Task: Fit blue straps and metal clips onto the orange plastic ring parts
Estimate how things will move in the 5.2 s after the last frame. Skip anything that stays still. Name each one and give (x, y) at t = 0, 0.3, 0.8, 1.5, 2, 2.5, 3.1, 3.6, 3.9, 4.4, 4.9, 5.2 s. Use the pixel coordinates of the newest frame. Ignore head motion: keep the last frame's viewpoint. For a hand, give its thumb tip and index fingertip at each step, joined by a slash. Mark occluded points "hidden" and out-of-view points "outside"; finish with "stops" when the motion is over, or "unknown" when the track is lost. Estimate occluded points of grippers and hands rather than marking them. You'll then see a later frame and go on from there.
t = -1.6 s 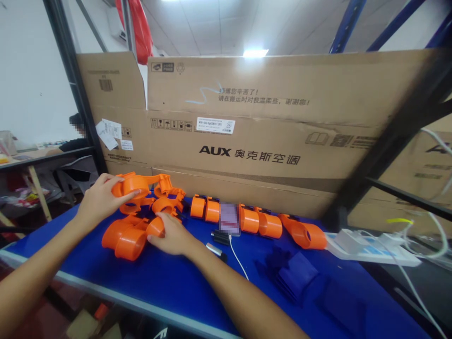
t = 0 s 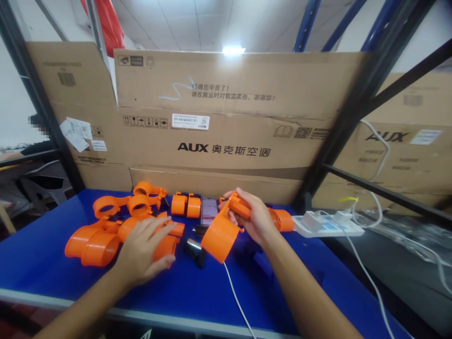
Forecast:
orange plastic ring part: (223, 231) (218, 247) (203, 232) (202, 232) (203, 234) (202, 234) (203, 239) (203, 243) stops
silver metal clip: (194, 244) hidden hidden hidden hidden hidden (230, 204) (228, 208) (225, 210) (221, 208) (218, 206) (215, 206)
left hand: (173, 252)/(178, 224) (216, 222)/(218, 207) (200, 209)/(198, 211) (197, 209)/(199, 218) stops
right hand: (237, 186)/(225, 194) (226, 190)/(216, 199) (210, 244)/(205, 240) (206, 245)/(202, 240) (214, 242)/(210, 239) (211, 234)/(212, 236) (233, 206)/(234, 202) (230, 209)/(230, 205) (229, 211)/(228, 208) (230, 209)/(229, 205) (229, 211)/(226, 208) (226, 212)/(222, 209)

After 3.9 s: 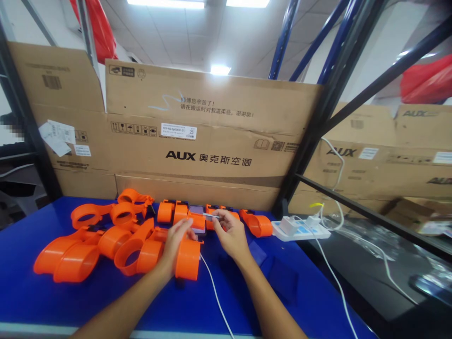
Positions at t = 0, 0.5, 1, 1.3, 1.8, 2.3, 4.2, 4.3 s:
silver metal clip: (210, 216) (206, 214) (203, 212) (200, 212) (193, 211) (190, 208) hidden hidden
left hand: (192, 218)/(194, 233) (191, 219)/(191, 226) (189, 217)/(191, 233) (191, 218)/(189, 234) (186, 215)/(184, 225) (185, 214)/(181, 226) (189, 218)/(187, 233) (190, 218)/(188, 233)
right hand: (214, 217)/(213, 214) (214, 215)/(214, 211) (213, 217)/(211, 214) (211, 218)/(208, 215) (203, 226)/(200, 211) (193, 247)/(193, 242) (212, 232)/(216, 244) (209, 238)/(215, 249)

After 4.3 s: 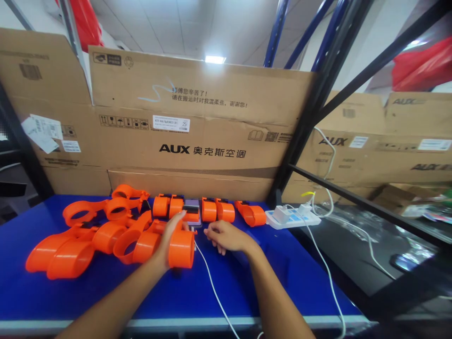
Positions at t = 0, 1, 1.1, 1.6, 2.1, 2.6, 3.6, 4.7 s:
orange plastic ring part: (182, 245) (181, 245) (180, 244) (192, 253) (193, 253) (193, 250) (196, 264) (187, 251)
small blue plastic piece: hidden (201, 234) (206, 225) (201, 210) (197, 212) (196, 208) hidden (182, 210)
left hand: (185, 211)/(183, 225) (183, 211)/(187, 222) (183, 210)/(188, 221) (194, 217)/(193, 215) (193, 216)/(190, 214) (192, 215)/(189, 212) (204, 229)/(194, 207) (182, 210)/(191, 205)
right hand: (204, 229)/(210, 239) (203, 239)/(203, 234) (203, 228)/(203, 227) (203, 215)/(199, 207) (201, 221)/(197, 208) (202, 220)/(196, 206) (206, 212)/(197, 205) (205, 209)/(201, 212)

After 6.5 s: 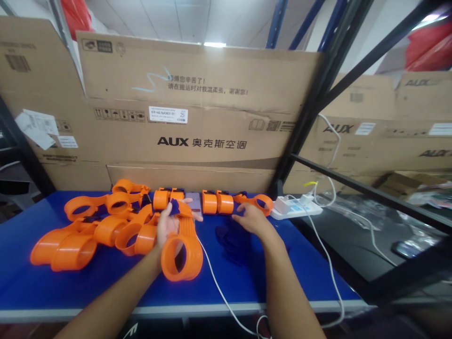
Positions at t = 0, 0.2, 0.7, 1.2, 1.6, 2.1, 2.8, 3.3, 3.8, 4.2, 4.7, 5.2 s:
orange plastic ring part: (182, 250) (183, 250) (184, 250) (188, 247) (186, 238) (193, 242) (210, 227) (209, 226) (199, 223) (187, 212) stops
translucent blue strap: (237, 229) (238, 228) (236, 228) (218, 217) (203, 214) (208, 209) (210, 209) (209, 210) (208, 216) (206, 217) stops
left hand: (171, 201)/(193, 200) (173, 203)/(192, 201) (176, 204)/(191, 200) (182, 203)/(192, 198) (175, 200)/(182, 197) (183, 201)/(196, 201) (193, 211)/(189, 199) (194, 212)/(188, 198) (192, 217)/(187, 194) (197, 215)/(187, 200) (195, 212)/(186, 202) (194, 210)/(185, 201)
right hand: (233, 216)/(237, 211) (238, 219)/(242, 211) (239, 208)/(243, 213) (222, 199)/(226, 204) (215, 217)/(206, 200) (203, 216)/(209, 191) (209, 213)/(206, 199) (208, 215)/(204, 201) (202, 226)/(203, 202) stops

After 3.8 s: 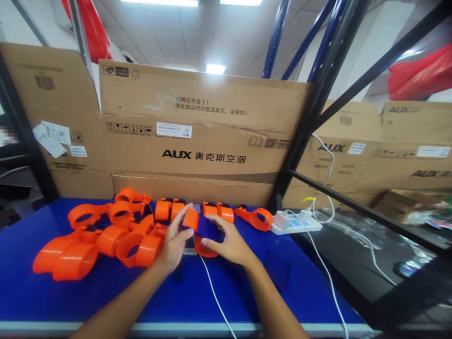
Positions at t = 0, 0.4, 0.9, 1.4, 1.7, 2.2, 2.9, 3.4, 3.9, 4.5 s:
orange plastic ring part: (200, 235) (188, 224) (186, 224) (185, 224) (187, 220) (214, 236) (206, 225) (260, 219) (261, 240) (250, 239)
left hand: (193, 228)/(189, 206) (198, 227)/(189, 212) (196, 224)/(187, 214) (195, 222)/(187, 212) (195, 223)/(189, 206) (208, 239)/(208, 217) (195, 221)/(194, 213) (232, 313)/(239, 276) (225, 298)/(232, 281) (216, 262)/(221, 256)
right hand: (203, 238)/(204, 214) (203, 235)/(202, 214) (202, 235)/(201, 214) (202, 237)/(201, 214) (203, 235)/(206, 209) (216, 215)/(213, 230) (213, 219)/(210, 213) (268, 210)/(263, 211) (261, 230)/(266, 230) (239, 247)/(235, 236)

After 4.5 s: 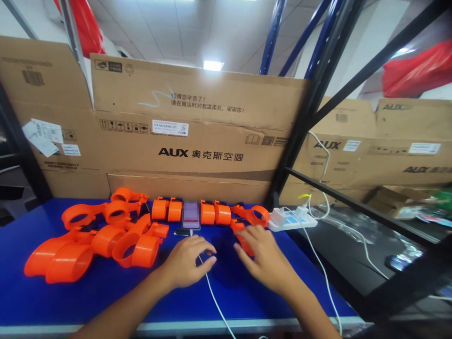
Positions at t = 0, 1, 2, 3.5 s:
orange plastic ring part: (148, 249) (148, 249) (148, 249) (167, 241)
left hand: (213, 260)/(218, 254) (207, 245)/(210, 246) (180, 212)/(188, 213) (167, 250)/(174, 235)
right hand: (235, 244)/(232, 234) (224, 279)/(214, 272) (208, 232)/(202, 230) (188, 214)/(185, 209)

